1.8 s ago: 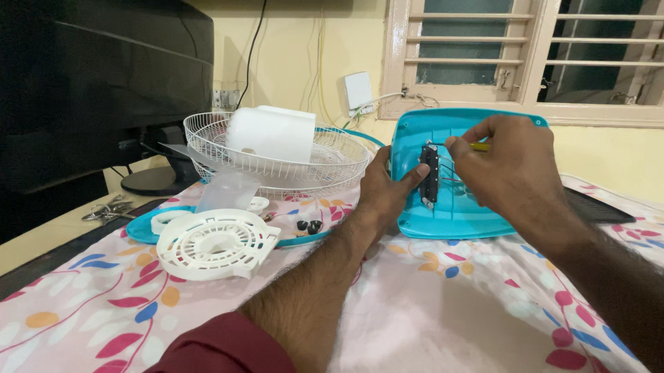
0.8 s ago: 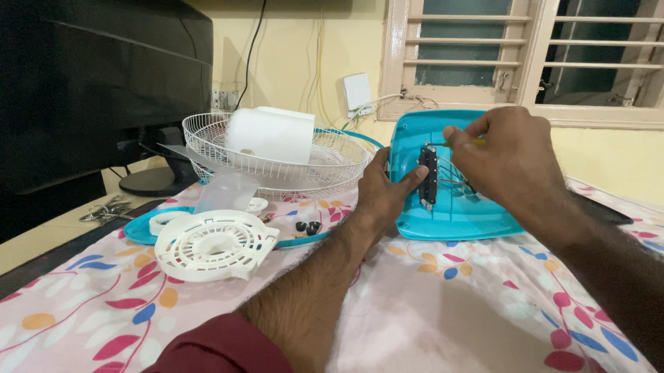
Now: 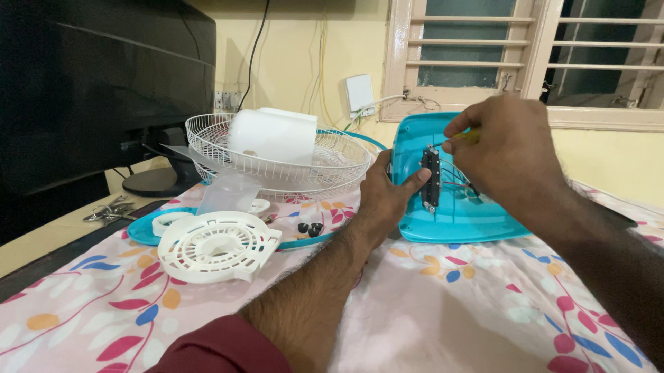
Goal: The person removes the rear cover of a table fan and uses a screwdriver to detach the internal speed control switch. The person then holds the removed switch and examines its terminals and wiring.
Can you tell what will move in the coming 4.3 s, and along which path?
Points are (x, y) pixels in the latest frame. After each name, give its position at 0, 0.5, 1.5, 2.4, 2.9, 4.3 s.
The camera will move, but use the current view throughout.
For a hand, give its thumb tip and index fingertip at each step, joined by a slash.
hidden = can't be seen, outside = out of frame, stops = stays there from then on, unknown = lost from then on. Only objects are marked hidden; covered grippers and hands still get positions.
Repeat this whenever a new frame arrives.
yellow-handled screwdriver: (467, 138) (472, 141) (471, 148) (473, 151) (463, 154) (468, 149)
right hand: (446, 147)/(453, 134) (447, 140)/(464, 150) (446, 149)/(461, 155) (454, 161)/(447, 155) (473, 152)/(472, 165) (463, 163)/(461, 146)

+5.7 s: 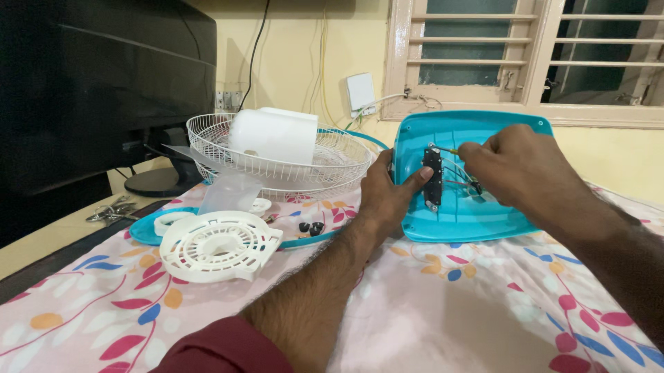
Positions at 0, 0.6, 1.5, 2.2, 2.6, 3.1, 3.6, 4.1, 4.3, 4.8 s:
yellow-handled screwdriver: (459, 152) (474, 148) (475, 147) (467, 142) (475, 152) (471, 149) (477, 148) (474, 145) (474, 150) (469, 142)
right hand: (467, 153)/(492, 186) (453, 150)/(463, 168) (462, 148)/(476, 164) (450, 149)/(466, 133) (457, 145)/(476, 179) (456, 155)/(473, 142) (457, 140)/(469, 146) (456, 145)/(472, 165) (452, 150)/(476, 163) (458, 154)/(474, 140)

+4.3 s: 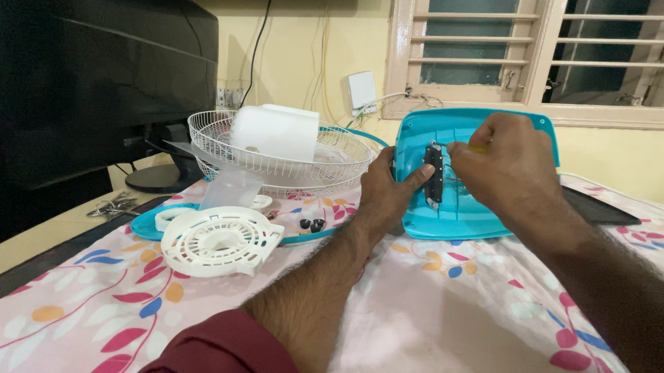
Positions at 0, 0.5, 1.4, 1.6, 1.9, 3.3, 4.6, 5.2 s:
yellow-handled screwdriver: (475, 148) (470, 141) (460, 140) (477, 134) (475, 139) (458, 145) (482, 145) (474, 142)
right hand: (453, 149)/(477, 162) (459, 152)/(475, 139) (466, 138)/(477, 143) (460, 141)/(473, 134) (452, 146)/(460, 139) (466, 135)/(475, 144) (467, 148)/(479, 149) (462, 152)/(464, 141)

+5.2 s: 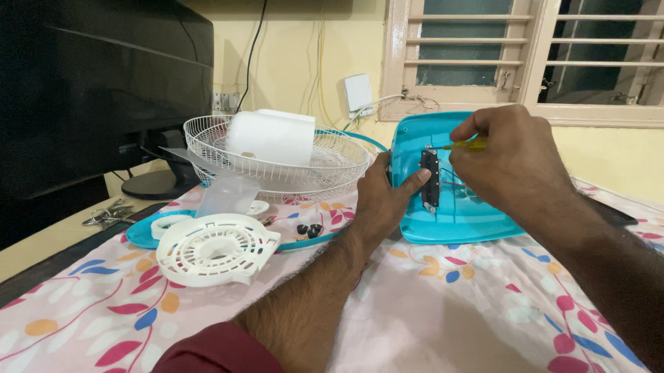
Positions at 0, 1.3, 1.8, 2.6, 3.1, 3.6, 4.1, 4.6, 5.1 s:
yellow-handled screwdriver: (470, 145) (447, 149) (448, 155) (474, 152) (468, 156) (484, 155) (491, 157) (491, 159) (503, 156)
small metal screw: (428, 147) hidden hidden (431, 156) (426, 158) (399, 154) hidden hidden hidden
left hand: (427, 173)/(406, 160) (429, 173)/(403, 159) (432, 173)/(401, 156) (425, 163)/(412, 130) (425, 167)/(427, 161) (413, 154)/(407, 154) (319, 177)/(323, 182) (323, 222)/(325, 220) (411, 151)/(365, 136)
right hand: (458, 156)/(461, 145) (429, 148)/(442, 148) (427, 152)/(442, 147) (439, 156)/(441, 163) (432, 158)/(435, 172) (448, 156)/(449, 163) (459, 159)/(461, 165) (457, 161)/(461, 166) (464, 158)/(463, 156)

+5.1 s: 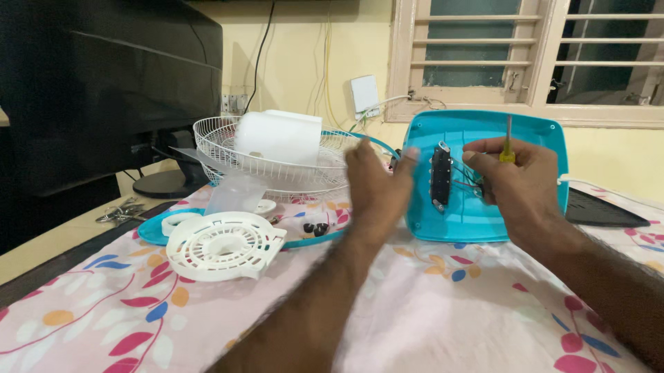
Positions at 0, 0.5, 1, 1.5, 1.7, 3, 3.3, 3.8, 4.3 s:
yellow-handled screwdriver: (507, 153) (492, 176) (473, 213) (483, 239) (485, 239) (484, 235) (476, 235) (465, 220) (472, 229)
left hand: (415, 149)/(369, 134) (447, 190)/(435, 179) (435, 186)/(425, 181) stops
right hand: (468, 156)/(467, 154) (479, 195)/(472, 207) (470, 225)/(477, 231) (470, 233)/(474, 243) (470, 232)/(477, 249) (464, 220)/(477, 238) (453, 219)/(476, 239) (466, 236)/(454, 227) (462, 217)/(474, 241)

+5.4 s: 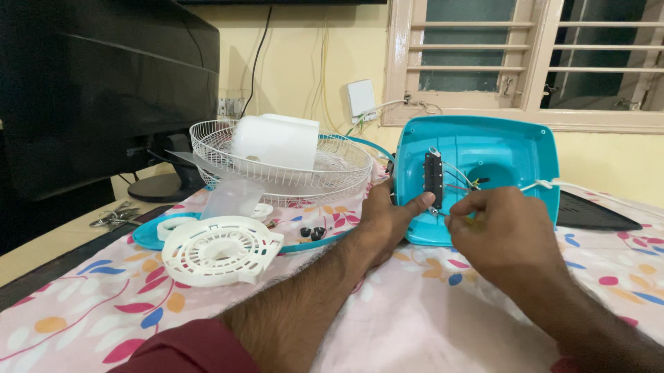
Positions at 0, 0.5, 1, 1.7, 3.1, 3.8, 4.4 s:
left hand: (434, 196)/(423, 185) (434, 196)/(424, 188) (434, 196)/(422, 187) (432, 196)/(421, 188) (432, 197)/(392, 185) stops
right hand: (448, 220)/(458, 220) (448, 228)/(453, 219) (460, 208)/(473, 204) (444, 223)/(453, 186) (451, 202)/(468, 193) (453, 218)/(461, 194) (454, 212)/(469, 194)

